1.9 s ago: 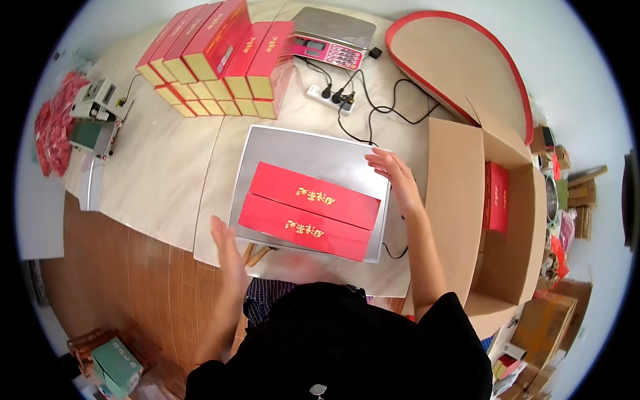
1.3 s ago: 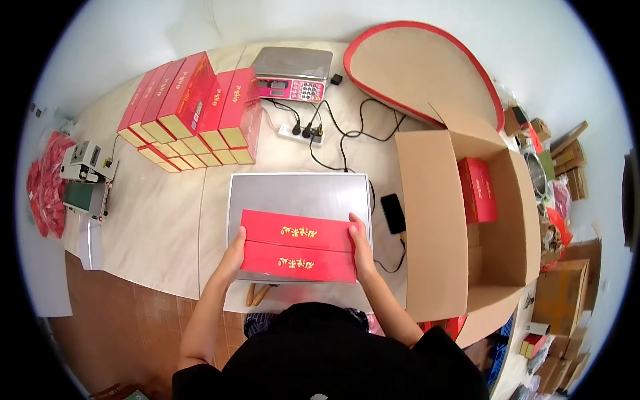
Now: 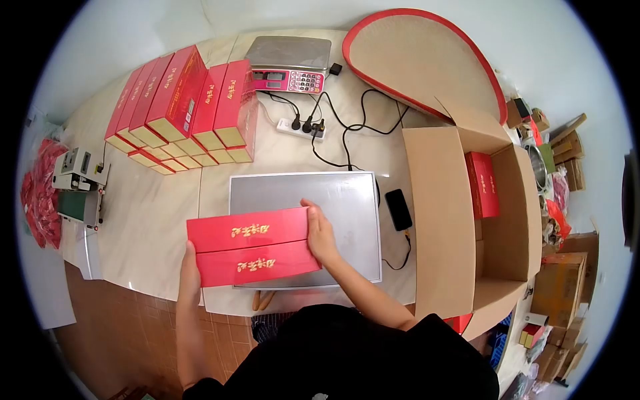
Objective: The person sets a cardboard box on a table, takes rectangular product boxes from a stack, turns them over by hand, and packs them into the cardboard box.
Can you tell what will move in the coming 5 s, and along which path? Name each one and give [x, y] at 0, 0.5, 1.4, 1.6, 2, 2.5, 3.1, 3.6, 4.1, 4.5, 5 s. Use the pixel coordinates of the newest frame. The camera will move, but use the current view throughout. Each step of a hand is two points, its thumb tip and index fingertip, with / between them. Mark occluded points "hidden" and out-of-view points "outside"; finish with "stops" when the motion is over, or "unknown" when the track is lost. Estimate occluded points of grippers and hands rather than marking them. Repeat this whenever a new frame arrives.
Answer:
red rectangular tea box with gold ends: [249, 230] [326, 222] [295, 221] [294, 221] [294, 222] [294, 221] [293, 224] [327, 208] [330, 232] stops
red rectangular tea box with gold ends: [257, 264] [327, 254] [297, 254] [297, 254] [296, 254] [287, 260] [286, 261] [270, 228] [281, 240] stops
left hand: [187, 241]/[205, 237] [262, 222]/[274, 220] [236, 227]/[247, 223] [235, 226]/[246, 223] [233, 226]/[247, 224] [217, 275]/[226, 265] [271, 269]/[267, 259] [281, 276]/[256, 235] [244, 233]/[245, 200] [260, 199]/[271, 187] [262, 198]/[274, 193]
right hand: [313, 209]/[304, 203] [390, 212]/[378, 209] [355, 209]/[350, 208] [355, 209]/[351, 208] [354, 208]/[350, 207] [337, 173]/[334, 172] [249, 229]/[251, 214] [317, 287]/[350, 210] [358, 224]/[361, 193] [344, 210]/[339, 187] [343, 209]/[336, 189]

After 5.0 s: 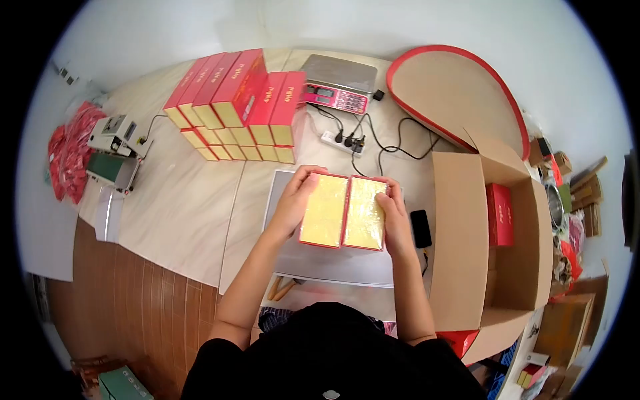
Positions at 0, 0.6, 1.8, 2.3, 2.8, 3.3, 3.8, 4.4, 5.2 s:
red rectangular tea box with gold ends: [364, 214] [365, 214] [328, 222] [330, 222] [380, 225] [301, 221] [323, 212] [333, 214] [337, 212]
red rectangular tea box with gold ends: [324, 210] [324, 210] [324, 253] [326, 252] [378, 255] [301, 251] [320, 243] [327, 243] [318, 238]
left hand: [315, 175]/[324, 174] [300, 170]/[316, 171] [349, 270]/[295, 265] [263, 217]/[260, 212] [320, 223]/[329, 230] [248, 219]/[262, 224] [269, 200]/[277, 205] [285, 199]/[293, 207] [311, 242]/[288, 219]
right hand: [379, 195]/[375, 180] [393, 186]/[382, 173] [330, 204]/[317, 207] [398, 203]/[384, 197] [438, 214]/[429, 207] [355, 213]/[354, 206] [382, 214]/[375, 209] [389, 221]/[386, 217] [325, 206]/[329, 188]

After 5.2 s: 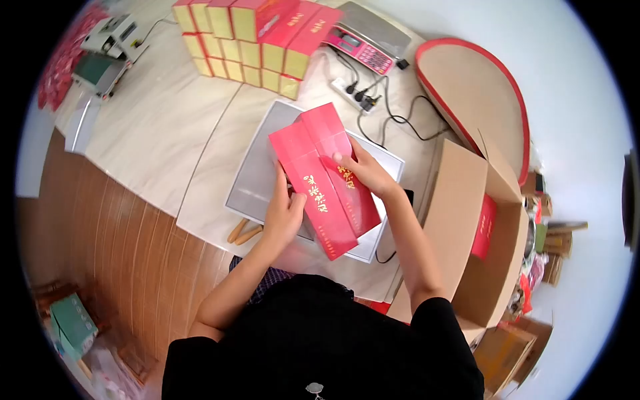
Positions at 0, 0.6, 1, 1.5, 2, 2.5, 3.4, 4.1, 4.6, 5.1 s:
red rectangular tea box with gold ends: [341, 166] [384, 188] [381, 195] [381, 195] [381, 195] [381, 195] [355, 226] [378, 297] [367, 340] [372, 356]
red rectangular tea box with gold ends: [312, 190] [341, 172] [336, 181] [336, 181] [336, 181] [336, 181] [307, 216] [340, 273] [386, 255] [369, 265]
left hand: [302, 191]/[282, 157] [303, 225]/[304, 181] [292, 234]/[293, 194] [262, 256]/[268, 227] [257, 258]/[265, 236] [265, 223]/[272, 205] [306, 198]/[303, 192] [325, 226]/[338, 235] [364, 245]/[386, 208] [349, 277]/[393, 272]
right hand: [334, 155]/[338, 136] [367, 247]/[399, 205] [367, 258]/[398, 224] [366, 256]/[375, 236] [369, 255]/[376, 238] [384, 236]/[383, 221] [374, 184]/[349, 178] [386, 276]/[357, 258] [387, 336]/[371, 313] [392, 350]/[385, 327]

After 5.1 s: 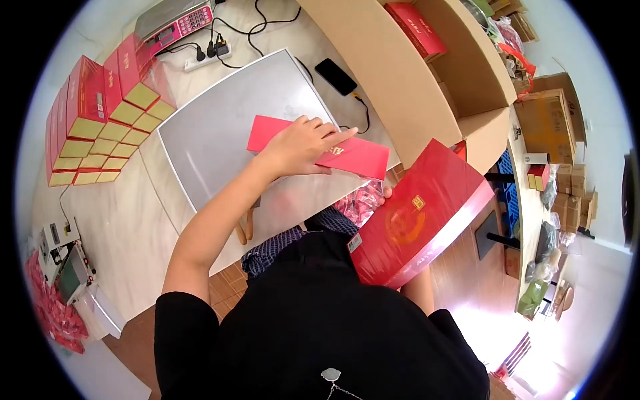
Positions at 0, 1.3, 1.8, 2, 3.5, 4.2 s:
red rectangular tea box with gold ends: [420, 218] [231, 174] [215, 156] [211, 145] [271, 163] [266, 123]
red rectangular tea box with gold ends: [318, 147] [143, 287] [131, 255] [127, 245] [176, 268] [198, 253]
left hand: [326, 172]/[353, 130] [144, 324]/[136, 297] [125, 292]/[122, 266] [114, 277]/[110, 247] [164, 273]/[153, 281] [189, 243]/[165, 252]
right hand: [432, 196]/[402, 182] [230, 182]/[210, 151] [245, 169]/[202, 146] [237, 157]/[195, 139] [291, 134]/[263, 144] [273, 97]/[230, 111]

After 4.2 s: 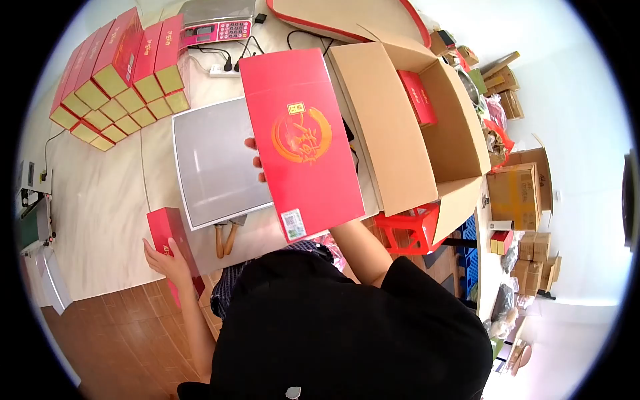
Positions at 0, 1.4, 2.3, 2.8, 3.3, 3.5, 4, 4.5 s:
red rectangular tea box with gold ends: [301, 145] [209, 174] [249, 140] [241, 153] [221, 119] [245, 138] [319, 190] [392, 179]
left hand: [171, 238]/[144, 239] [169, 182]/[183, 168] [258, 204]/[230, 179] [206, 243]/[208, 235] [214, 252]/[214, 243] [216, 260]/[216, 251] [230, 233]/[233, 224] [364, 184]/[349, 164]
right hand: [316, 126]/[273, 125] [232, 144]/[206, 157] [250, 180]/[241, 112] [249, 183]/[218, 150] [225, 142]/[202, 113] [252, 164]/[227, 133] [335, 185]/[317, 161] [402, 167]/[367, 158]

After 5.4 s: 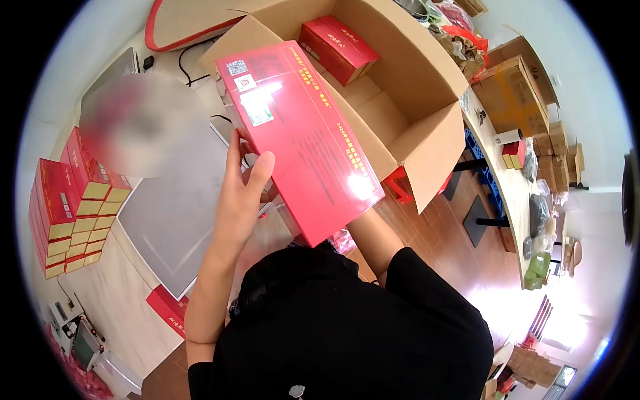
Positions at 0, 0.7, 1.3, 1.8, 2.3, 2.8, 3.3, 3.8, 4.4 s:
red rectangular tea box with gold ends: [299, 140] [337, 46] [314, 40] [310, 43] hidden hidden hidden hidden hidden
red rectangular tea box with gold ends: [168, 308] [168, 308] [168, 308] [168, 308] [175, 318] [143, 349] [190, 234] [138, 214] [195, 221]
left hand: [270, 151]/[242, 131] [295, 148]/[268, 103] [169, 222]/[169, 215] [155, 274]/[148, 272] [179, 310]/[159, 321] [156, 351]/[160, 367] [175, 319]/[166, 326] [199, 322]/[196, 320] [203, 325]/[198, 318]
right hand: [321, 131]/[282, 142] [366, 37]/[362, 28] [311, 54]/[311, 34] [315, 46]/[318, 32] [205, 114]/[199, 101] [179, 346]/[132, 328] [217, 253]/[176, 237] [154, 228]/[124, 218] [217, 239]/[178, 223]

